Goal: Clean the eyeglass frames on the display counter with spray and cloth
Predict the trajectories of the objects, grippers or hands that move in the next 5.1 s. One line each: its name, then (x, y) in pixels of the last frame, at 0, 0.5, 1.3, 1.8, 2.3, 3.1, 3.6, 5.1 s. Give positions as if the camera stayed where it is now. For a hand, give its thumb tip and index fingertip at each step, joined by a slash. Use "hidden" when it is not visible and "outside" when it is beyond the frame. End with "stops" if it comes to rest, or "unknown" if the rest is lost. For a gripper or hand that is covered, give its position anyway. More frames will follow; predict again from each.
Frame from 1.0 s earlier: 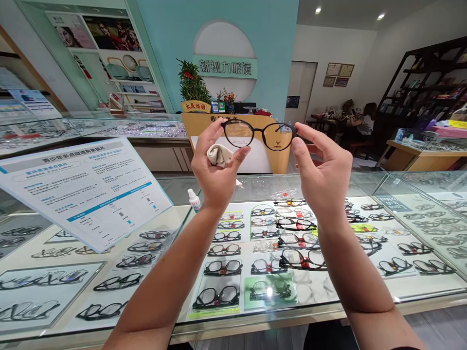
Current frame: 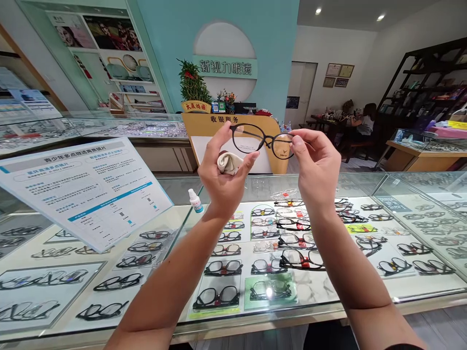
round black eyeglasses: (263, 141) (264, 141) (262, 140) (262, 141) (264, 143) (262, 135) (265, 142) (276, 162)
beige cleaning cloth: (228, 163) (219, 162) (218, 160) (217, 158) (219, 159) (219, 155) (223, 158) (237, 167)
left hand: (261, 162)/(228, 125) (259, 158)/(222, 123) (255, 157)/(222, 122) (252, 163)/(221, 126) (252, 157)/(225, 123) (257, 149)/(228, 124) (264, 155)/(232, 129) (276, 176)/(255, 141)
right hand: (294, 135)/(290, 136) (305, 128)/(296, 132) (302, 130)/(291, 137) (303, 130)/(292, 138) (303, 128)/(284, 136) (305, 127)/(292, 133) (300, 130)/(291, 134) (281, 164)/(281, 166)

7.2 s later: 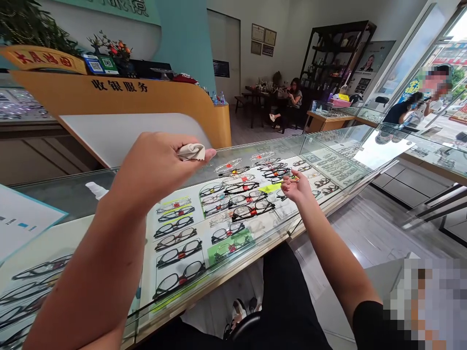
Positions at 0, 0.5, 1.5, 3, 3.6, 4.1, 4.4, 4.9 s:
squarish black eyeglasses with red tag: hidden hidden (276, 172) (188, 175) (191, 177) (197, 176) (199, 181) (202, 168)
beige cleaning cloth: (191, 153) (200, 155) (202, 150) (152, 201) (158, 194) (157, 191) (143, 182) (132, 185)
left hand: (214, 153)/(181, 166) (212, 153)/(184, 168) (211, 155)/(183, 167) (184, 175)/(185, 185) (194, 180)/(186, 187) (190, 179)/(188, 185) (164, 174)/(169, 174) (160, 174)/(162, 167)
right hand: (289, 171)/(290, 173) (295, 188)/(288, 188) (281, 172)/(276, 171) (204, 181)/(184, 181) (196, 176)/(199, 175) (199, 176)/(202, 179) (198, 182)/(204, 183) (205, 168)/(213, 171)

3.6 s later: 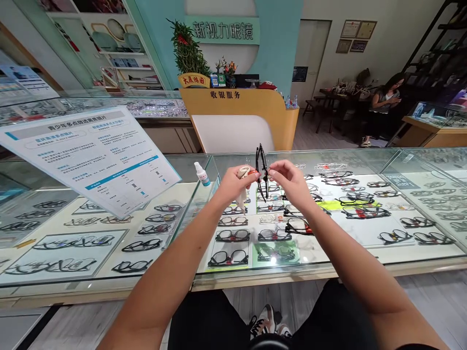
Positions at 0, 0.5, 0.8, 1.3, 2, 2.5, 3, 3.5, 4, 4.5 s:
squarish black eyeglasses with red tag: (262, 172) (267, 172) (266, 177) (273, 166) (285, 156) (295, 150) (292, 156) (292, 156) (286, 160) (269, 171)
beige cleaning cloth: (242, 185) (241, 181) (231, 171) (222, 176) (246, 183) (245, 188) (233, 193) (230, 197) stops
small white spray bottle with blue label: (202, 175) (202, 175) (202, 175) (202, 175) (202, 175) (202, 175) (202, 175) (198, 176) (209, 164) (217, 179)
left hand: (264, 175)/(255, 180) (261, 174)/(257, 178) (241, 164)/(244, 165) (239, 164)/(242, 157) (261, 176)/(263, 175) (253, 180)/(252, 170) (233, 169)/(233, 171) (211, 176)/(198, 167) (224, 157)/(221, 160) (224, 147)/(240, 177)
right hand: (267, 172)/(269, 172) (270, 173)/(271, 176) (267, 178)/(270, 180) (278, 166)/(282, 170) (288, 158)/(287, 159) (298, 151)/(299, 153) (295, 155)/(295, 159) (296, 157)/(294, 161) (292, 159)/(290, 163) (269, 174)/(272, 177)

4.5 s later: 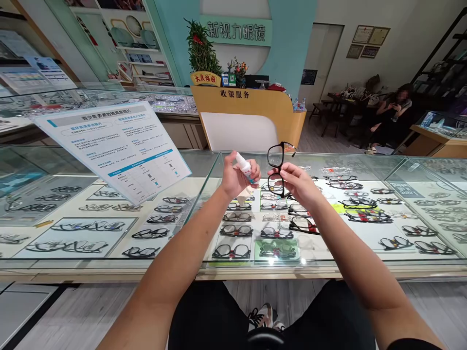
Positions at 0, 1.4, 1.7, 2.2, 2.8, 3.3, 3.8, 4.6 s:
squarish black eyeglasses with red tag: (277, 169) (280, 167) (280, 168) (281, 166) (280, 167) (281, 167) (281, 167) (291, 161)
beige cleaning cloth: (244, 193) (244, 193) (244, 193) (244, 193) (248, 187) (244, 178) (265, 178) (266, 182)
small white spray bottle with blue label: (244, 168) (215, 160) (219, 165) stops
left hand: (238, 144)/(249, 173) (223, 162)/(220, 159) (224, 168)/(221, 164) (239, 163)/(239, 160) (245, 175)/(244, 178) (239, 154)/(236, 164) (258, 158)/(251, 163) (265, 160)/(259, 165)
right hand: (278, 171)/(280, 175) (281, 167)/(283, 170) (280, 168)/(283, 171) (281, 167)/(284, 170) (281, 168)/(284, 171) (282, 167)/(285, 170) (282, 166)/(283, 171) (295, 158)/(292, 157)

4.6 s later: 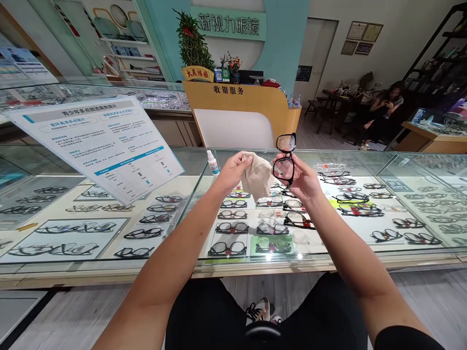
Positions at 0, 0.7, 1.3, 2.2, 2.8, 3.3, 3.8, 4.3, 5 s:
beige cleaning cloth: (257, 176) (250, 169) (252, 171) (252, 173) (257, 181) (255, 179) (263, 183) (270, 181) (273, 176)
left hand: (258, 156)/(254, 161) (239, 142)/(241, 148) (240, 143)/(241, 149) (255, 153)/(253, 160) (260, 160)/(261, 167) (256, 155)/(251, 165) (263, 160)/(259, 169) (271, 166)/(268, 173) (281, 173)/(267, 167)
right hand: (288, 154)/(286, 154) (284, 156)/(283, 156) (286, 155)/(283, 156) (289, 153)/(287, 155) (282, 158)/(281, 160) (281, 160)/(280, 164) stops

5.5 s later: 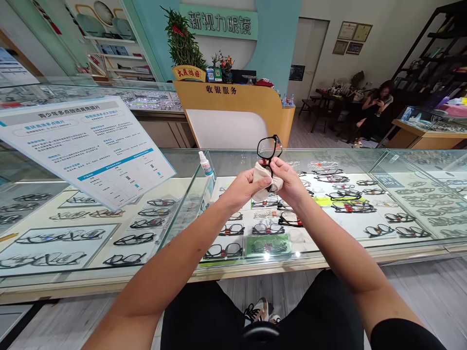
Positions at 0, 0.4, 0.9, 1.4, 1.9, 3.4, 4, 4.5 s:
squarish black eyeglasses with red tag: (267, 161) (265, 160) (267, 162) (262, 163) (267, 162) (267, 163) (260, 176) (261, 174)
beige cleaning cloth: (264, 179) (261, 176) (264, 179) (262, 180) (267, 180) (250, 170) (246, 173) (246, 173)
left hand: (275, 180)/(269, 178) (274, 173)/(268, 167) (265, 166)/(267, 173) (280, 182)/(268, 178) (274, 183)/(269, 179) (248, 153)/(255, 162) (249, 156)/(250, 169) (255, 165)/(253, 166)
right hand: (269, 162)/(269, 166) (269, 162)/(265, 163) (270, 162)/(268, 166) (267, 163)/(264, 168) (273, 161)/(269, 166) (271, 162)/(271, 169) (262, 173)/(263, 180) (264, 171)/(263, 177)

